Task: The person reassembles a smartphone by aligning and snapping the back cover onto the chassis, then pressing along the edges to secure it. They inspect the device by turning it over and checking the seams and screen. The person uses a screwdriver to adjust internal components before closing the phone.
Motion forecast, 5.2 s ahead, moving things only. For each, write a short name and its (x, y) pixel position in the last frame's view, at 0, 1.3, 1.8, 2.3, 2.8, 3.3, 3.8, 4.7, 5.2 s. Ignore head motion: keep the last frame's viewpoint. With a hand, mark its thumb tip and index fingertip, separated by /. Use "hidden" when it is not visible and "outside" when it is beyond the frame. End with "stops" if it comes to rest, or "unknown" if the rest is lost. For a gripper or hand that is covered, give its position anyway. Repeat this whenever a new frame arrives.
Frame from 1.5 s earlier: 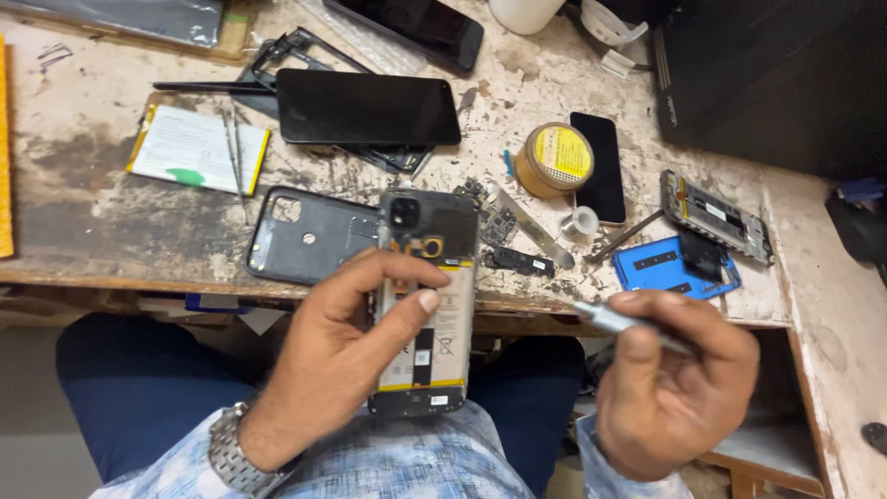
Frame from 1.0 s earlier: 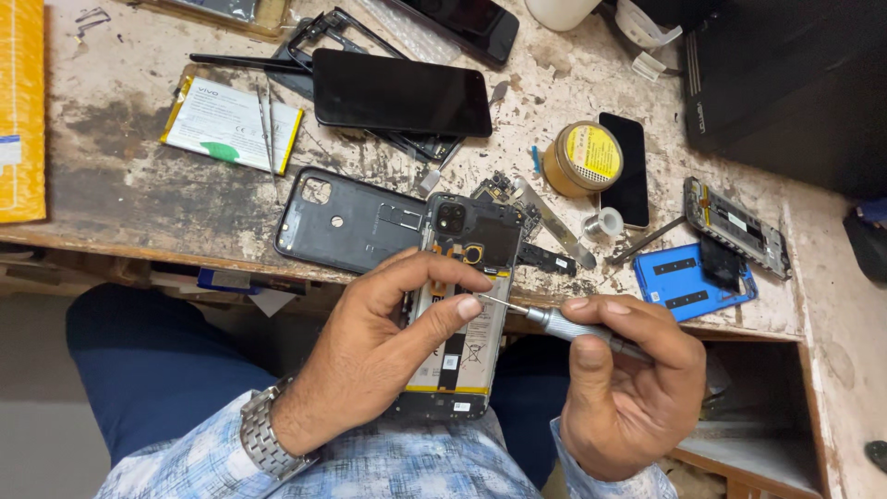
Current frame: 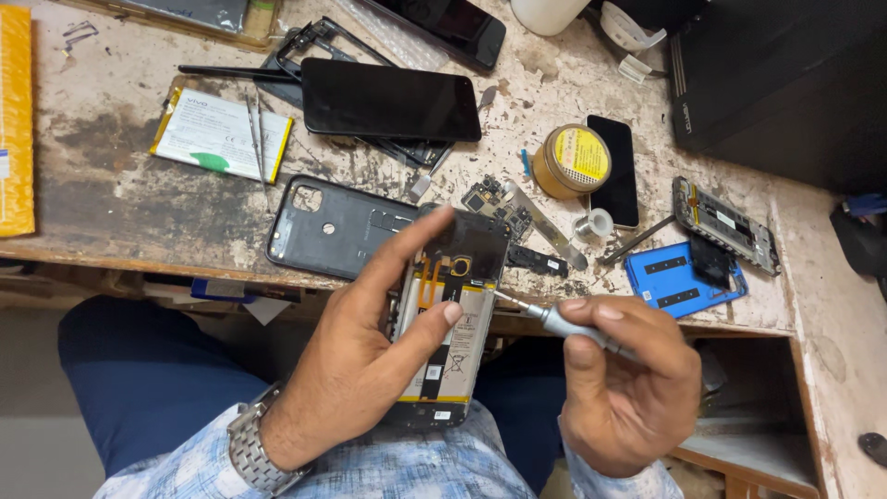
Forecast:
smartphone with exposed battery: (443, 319) (440, 316) (443, 321) (450, 320) (445, 324) (446, 320) (430, 322) (439, 316) (465, 320)
silver precision screwdriver: (568, 327) (522, 305) (496, 300) (508, 308) (609, 320) (691, 331) (767, 344) (756, 326) (604, 332)
left hand: (452, 313)/(444, 211) (445, 317)/(432, 195) (448, 320)/(436, 200) (454, 326)/(434, 203) (447, 321)/(422, 197) (443, 314)/(416, 194) (435, 312)/(403, 197) (441, 306)/(408, 195) (473, 299)/(486, 281)
right hand: (574, 334)/(611, 315) (520, 327)/(549, 294) (512, 345)/(506, 299) (499, 323)/(513, 265) (483, 331)/(487, 287) (681, 331)/(717, 312) (758, 339)/(801, 321) (744, 315)/(772, 299) (607, 337)/(646, 319)

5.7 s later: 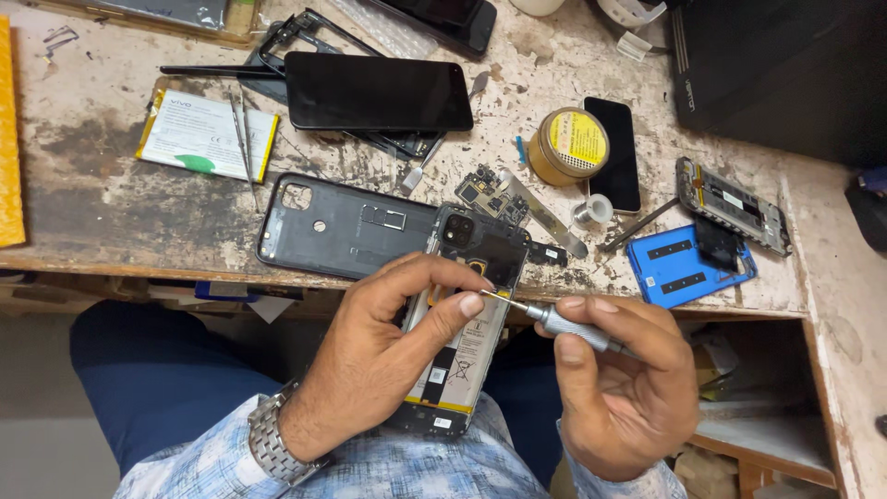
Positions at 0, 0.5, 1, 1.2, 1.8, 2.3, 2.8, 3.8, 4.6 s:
smartphone with exposed battery: (457, 322) (456, 327) (451, 320) (452, 321) (451, 325) (436, 319) (429, 318) (229, 304) (203, 310)
silver precision screwdriver: (571, 328) (563, 337) (598, 289) (596, 288) (583, 281) (568, 274) (550, 261) (487, 137) hidden
left hand: (477, 302)/(482, 290) (468, 304)/(474, 294) (453, 306)/(474, 240) (453, 309)/(476, 241) (449, 315)/(472, 252) (432, 303)/(457, 237) (422, 310)/(446, 247) (191, 273)/(282, 237) (23, 281)/(211, 222)
right hand: (567, 335)/(603, 308) (554, 340)/(587, 316) (582, 293)/(615, 274) (578, 290)/(607, 271) (577, 290)/(602, 268) (567, 289)/(585, 257) (555, 289)/(571, 258) (495, 145)/(515, 136) (421, 177)/(434, 167)

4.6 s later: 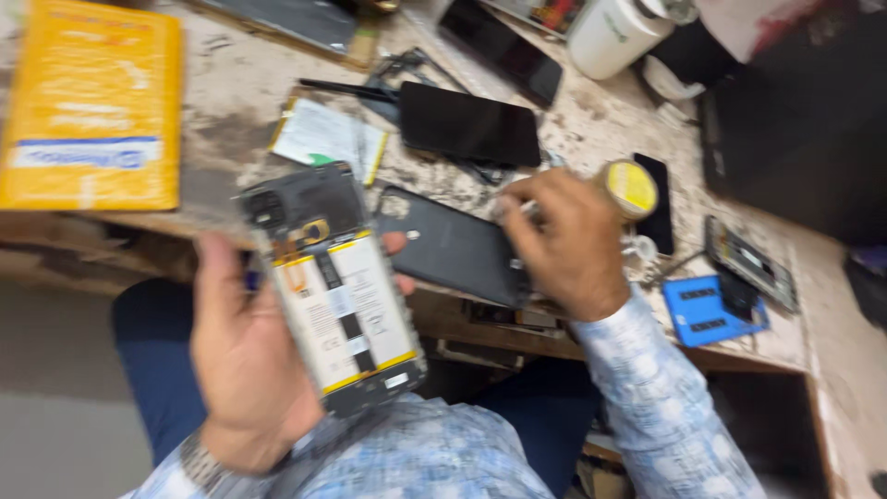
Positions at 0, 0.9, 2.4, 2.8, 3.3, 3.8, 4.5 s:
smartphone with exposed battery: (333, 288) (249, 259) (386, 249) (413, 238) (403, 237) (388, 239) (373, 244)
dark phone back cover: (450, 247) (450, 245) (442, 237) (406, 242) (398, 241) (383, 242) (369, 247)
left hand: (203, 243)/(354, 216) (114, 206)/(261, 157) (319, 190)/(416, 161) (309, 185)/(430, 173) (399, 209)/(429, 163) (392, 225)/(418, 161) (388, 227)/(406, 173)
right hand: (504, 206)/(514, 200) (498, 288)/(483, 248) (445, 336)/(475, 240) (412, 334)/(421, 248) (403, 329)/(417, 243) (463, 302)/(471, 260) (480, 288)/(442, 292)

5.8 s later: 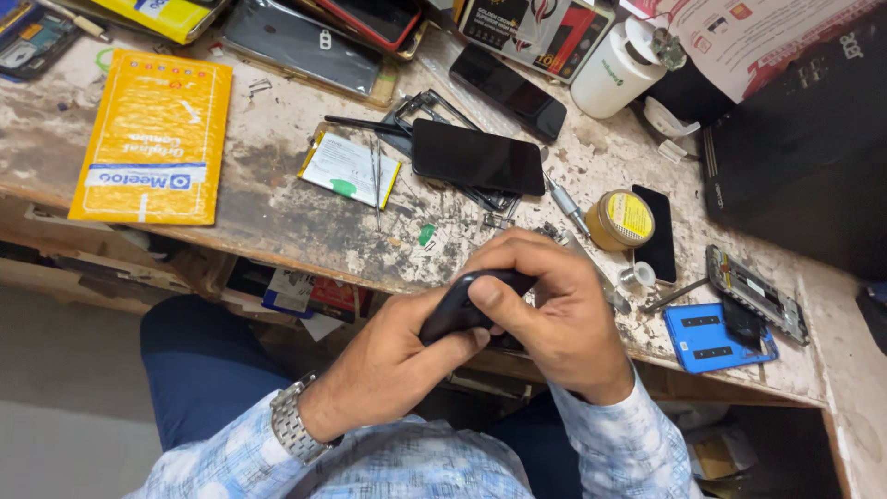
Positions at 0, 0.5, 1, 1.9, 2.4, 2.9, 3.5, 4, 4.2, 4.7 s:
smartphone with exposed battery: (468, 305) (485, 334) (450, 253) (371, 249) (403, 247) (399, 215) (410, 209) (411, 204) (433, 196) (479, 152)
dark phone back cover: (468, 302) (485, 334) (481, 252) (371, 249) (405, 247) (413, 214) (436, 205) (441, 202) hidden hidden
left hand: (474, 339)/(481, 336) (459, 287)/(515, 296) (456, 244)/(448, 203) (339, 232)/(371, 223) (427, 271)/(388, 202) (433, 242)/(392, 199) (463, 244)/(412, 193) (462, 249)/(409, 170) (481, 254)/(421, 158) (487, 234)/(440, 108)
right hand: (476, 284)/(468, 282) (573, 228)/(525, 247) (482, 321)/(503, 266) (435, 405)/(454, 357) (486, 332)/(481, 303) (493, 307)/(509, 267) (484, 304)/(499, 283) (496, 282)/(505, 255) (523, 210)/(536, 167) (531, 173)/(559, 89)

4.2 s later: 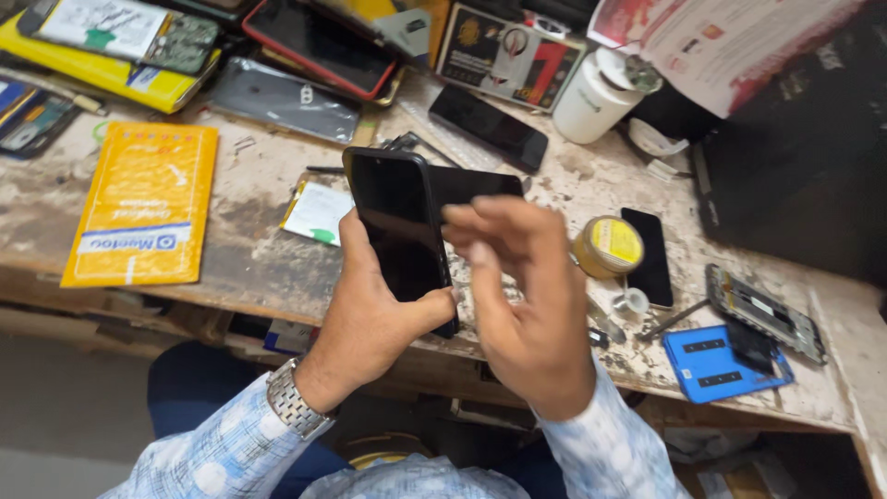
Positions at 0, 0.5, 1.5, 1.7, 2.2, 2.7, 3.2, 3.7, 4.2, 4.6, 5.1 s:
smartphone with exposed battery: (402, 238) (438, 195) (459, 191) (460, 188) (457, 198) (458, 206) (422, 219) (438, 248) (439, 251) (440, 250) (433, 226)
dark phone back cover: hidden hidden hidden hidden hidden hidden hidden (458, 250) (460, 254) (460, 253) (440, 224)
left hand: (451, 293)/(390, 203) (456, 272)/(402, 156) (456, 274)/(420, 161) (450, 271)/(419, 163) (435, 271)/(422, 159) (430, 277)/(420, 162) (442, 276)/(422, 181) (453, 289)/(456, 224) (457, 299)/(453, 228) (457, 295)/(454, 223) (447, 253)/(444, 221)
right hand: (479, 249)/(486, 207) (489, 213)/(505, 133) (522, 185)/(520, 153) (524, 181)/(522, 158) (528, 197)/(544, 191) (520, 208)/(533, 197) (575, 269)/(580, 257) (570, 283)/(579, 272) (563, 276)/(578, 270) (566, 276)/(577, 272) (574, 294)/(573, 271)

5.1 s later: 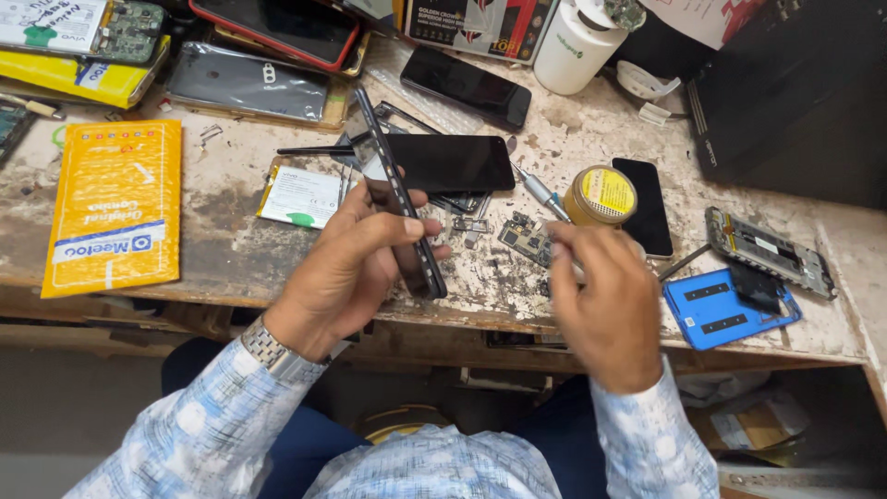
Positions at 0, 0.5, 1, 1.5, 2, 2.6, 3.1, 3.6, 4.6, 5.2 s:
smartphone with exposed battery: (395, 194) (400, 191) (395, 189) (382, 186) (373, 171) (365, 174) (418, 188) (379, 189) (339, 217) (345, 220)
dark phone back cover: (402, 191) (405, 188) (404, 186) (390, 179) (377, 161) (367, 163) (418, 188) (379, 189) (339, 217) (345, 220)
left hand: (411, 221)/(409, 187) (418, 214)/(418, 178) (419, 210)/(411, 180) (417, 209)/(400, 177) (393, 180)/(394, 168) (389, 184)/(392, 183) (403, 218)/(408, 172) (364, 192)/(375, 159) (325, 182)/(362, 198) (323, 179)/(363, 194)
right hand: (554, 250)/(552, 226) (460, 292)/(449, 232) (459, 288)/(448, 225) (456, 278)/(447, 218) (438, 270)/(436, 217) (444, 266)/(439, 214) (462, 277)/(449, 255) (563, 264)/(573, 252) (537, 238)/(548, 227) (540, 232)/(556, 223)

